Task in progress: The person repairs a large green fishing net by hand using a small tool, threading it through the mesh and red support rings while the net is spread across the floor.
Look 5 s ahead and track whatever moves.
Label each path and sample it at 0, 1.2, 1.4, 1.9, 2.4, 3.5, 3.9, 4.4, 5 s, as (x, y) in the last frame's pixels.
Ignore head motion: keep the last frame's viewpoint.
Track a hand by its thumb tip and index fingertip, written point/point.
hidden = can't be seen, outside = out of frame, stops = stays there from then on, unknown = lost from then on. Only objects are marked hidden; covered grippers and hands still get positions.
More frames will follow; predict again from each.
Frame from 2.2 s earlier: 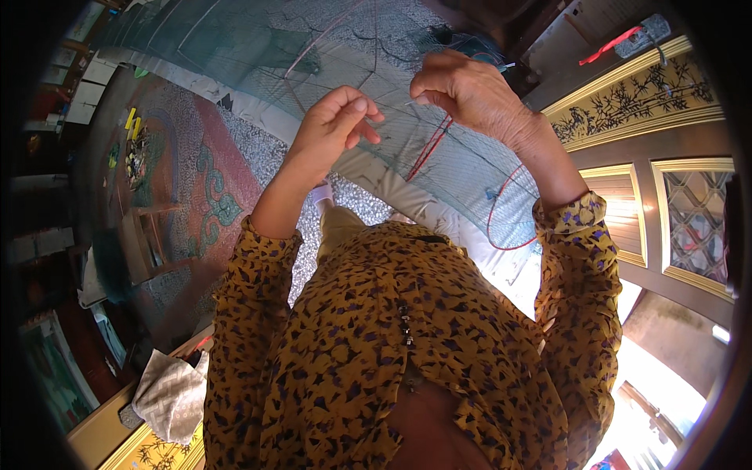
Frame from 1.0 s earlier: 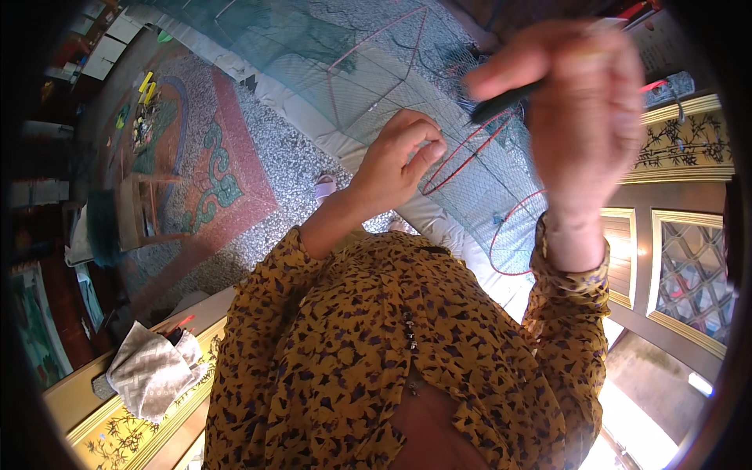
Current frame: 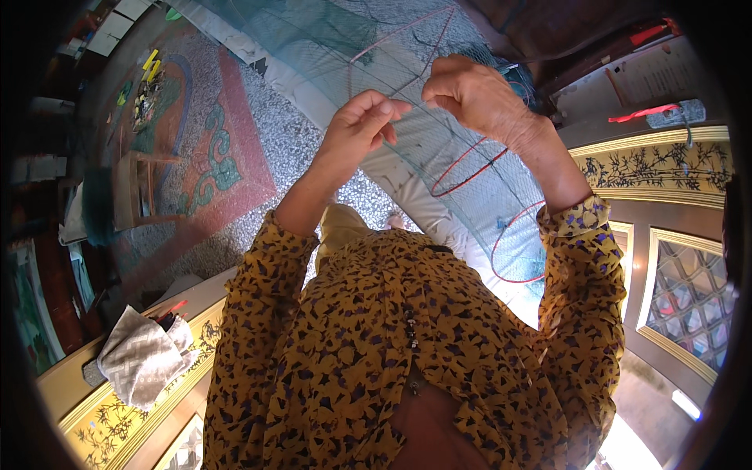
netting needle wound with dark green twine: (428, 103) (506, 105) (501, 47) (410, 88) (361, 106) (399, 102) (392, 102) (358, 63) outside
left hand: (392, 102)/(397, 116) (376, 99)/(380, 111) (359, 82)/(363, 95) (357, 90)/(370, 99) (342, 104)/(346, 110) (349, 30)/(349, 44) (366, 54)/(360, 59) (359, 42)/(356, 50) (369, 49)/(372, 47)
right hand: (439, 101)/(435, 99) (508, 101)/(508, 104) (484, 57)/(488, 55) (413, 87)/(415, 82) (370, 110)/(370, 98) (390, 106)/(387, 92) (382, 100)/(387, 93) (360, 74)/(367, 66) outside

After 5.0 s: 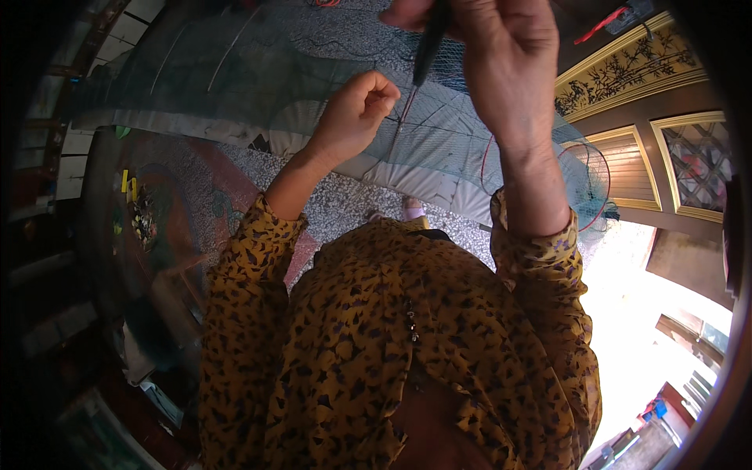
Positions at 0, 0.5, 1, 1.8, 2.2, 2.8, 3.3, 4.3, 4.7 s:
netting needle wound with dark green twine: (431, 38) (626, 135) (434, 163) (409, 129) (414, 162) (407, 162) (453, 216) (484, 204) (464, 174)
left hand: (394, 100)/(394, 96) (405, 111)/(407, 117) (406, 75)/(404, 87) (401, 100)/(396, 103) (390, 72)/(390, 82) (406, 68)/(405, 75) (403, 100)/(399, 103) (472, 145)/(468, 147) (456, 144)/(453, 145)
right hand: outside (683, 111)/(673, 108) (423, 162)/(427, 155) (410, 134)/(416, 125) (414, 141)/(427, 139) (411, 155)/(421, 155) (464, 200)/(464, 202) (474, 199)/(481, 192) (464, 182)/(472, 169)

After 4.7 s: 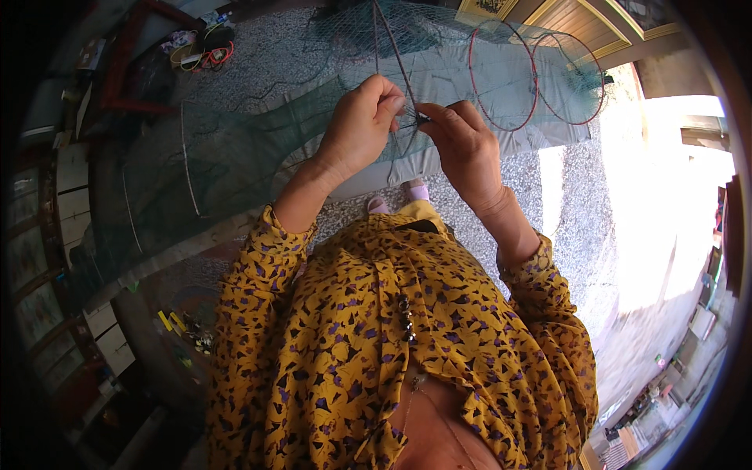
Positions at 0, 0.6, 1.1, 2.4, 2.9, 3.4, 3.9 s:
netting needle wound with dark green twine: (423, 117) (392, 81) (656, 90) (366, 92) (374, 88) (335, 118) outside
long green fishing net with red rings: (341, 117) (341, 117) (341, 117) (316, 127) (316, 128) (316, 125) (302, 129)
left hand: (396, 96)/(395, 99) (399, 98)/(392, 102) (418, 107)/(418, 101) (329, 81)/(338, 91) (312, 89)/(321, 92) (347, 106)/(355, 104) (358, 119)/(363, 116)
right hand: (429, 124)/(427, 108) (387, 48)/(393, 42) unknown

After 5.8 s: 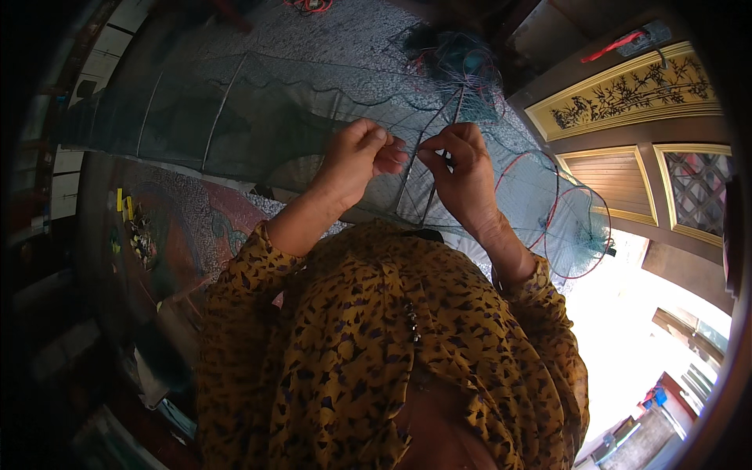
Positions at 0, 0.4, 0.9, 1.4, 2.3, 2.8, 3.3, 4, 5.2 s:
netting needle wound with dark green twine: (441, 157) (404, 157) (523, 73) (663, 220) (439, 150) (419, 153) (387, 148) hidden (405, 117)
long green fishing net with red rings: (358, 143) (365, 142) (367, 140) (344, 174) (351, 167) (346, 169) (340, 166) (345, 165) (348, 165)
left hand: (384, 129)/(391, 137) (409, 150)/(416, 156) (434, 146)/(428, 145) (403, 157)/(409, 166) (386, 112)/(388, 127) (394, 85)/(398, 97) (383, 146)/(393, 149) (428, 163)/(431, 152) (376, 87)/(381, 97)
right hand: (426, 154)/(426, 148) (408, 181)/(420, 162) (553, 29)/(519, 34) unknown

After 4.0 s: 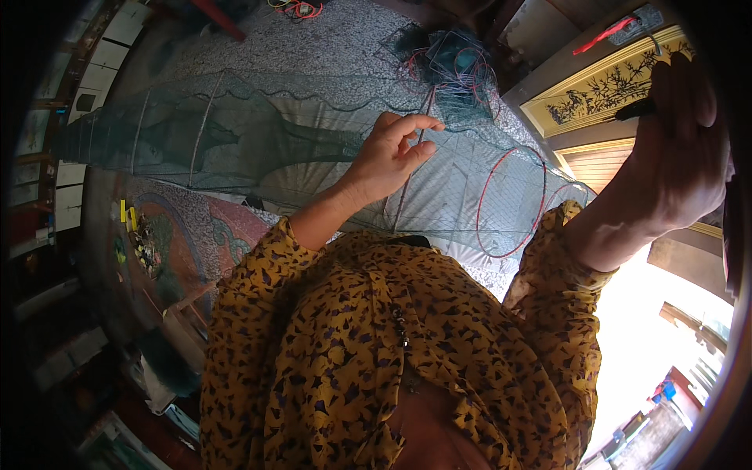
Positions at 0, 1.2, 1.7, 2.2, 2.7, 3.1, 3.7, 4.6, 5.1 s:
netting needle wound with dark green twine: hidden (408, 103) (418, 113) (467, 80) (561, 31) (462, 80) (435, 76) (489, 72) (508, 72)
left hand: (434, 145)/(435, 134) (378, 76)/(384, 85) (374, 91)/(381, 96) (389, 90)/(395, 96) (429, 101)/(435, 101) (389, 63)/(396, 73) (389, 77)/(394, 89) (419, 86)/(413, 81) (410, 75)/(401, 87)

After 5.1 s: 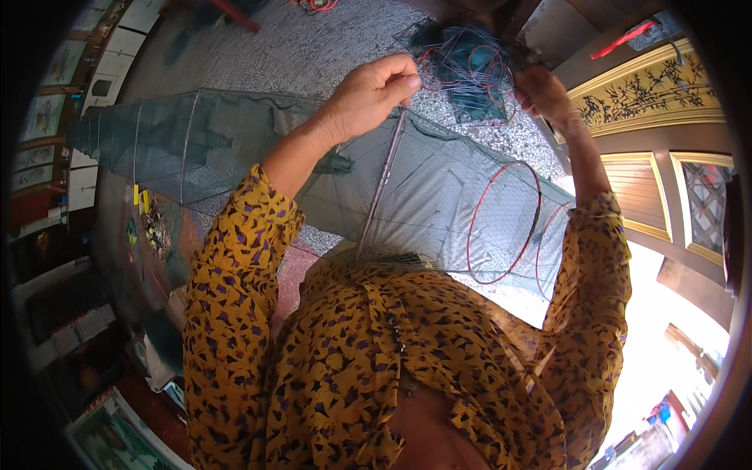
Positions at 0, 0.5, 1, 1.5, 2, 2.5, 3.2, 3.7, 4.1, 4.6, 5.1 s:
netting needle wound with dark green twine: (525, 78) (520, 111) (549, 83) (448, 158) (438, 164) (411, 163) (408, 155) (323, 141) (626, 139) (457, 110) (454, 123)
long green fishing net with red rings: (345, 164) (290, 162) (321, 126) (369, 130) (369, 130) (369, 130) (367, 135) (363, 132) (369, 132) stops
left hand: (418, 83)/(408, 95) (467, 162)/(451, 169) (433, 161)/(427, 167) (384, 138)/(385, 147) (382, 147)/(382, 158) (374, 133)/(377, 141) (377, 150)/(382, 154) (386, 152)/(388, 145) (414, 174)/(420, 145) (401, 119)/(403, 126) (407, 102)/(410, 111)
right hand: (515, 78)/(515, 85) (496, 94)/(500, 99) (543, 61)/(541, 65) (451, 160)/(446, 153) (431, 166)/(430, 159) (400, 164)/(406, 155) (404, 156)/(403, 149) (328, 140)/(343, 128) (564, 92)/(551, 89) (460, 111)/(453, 99) (443, 122)/(441, 118)

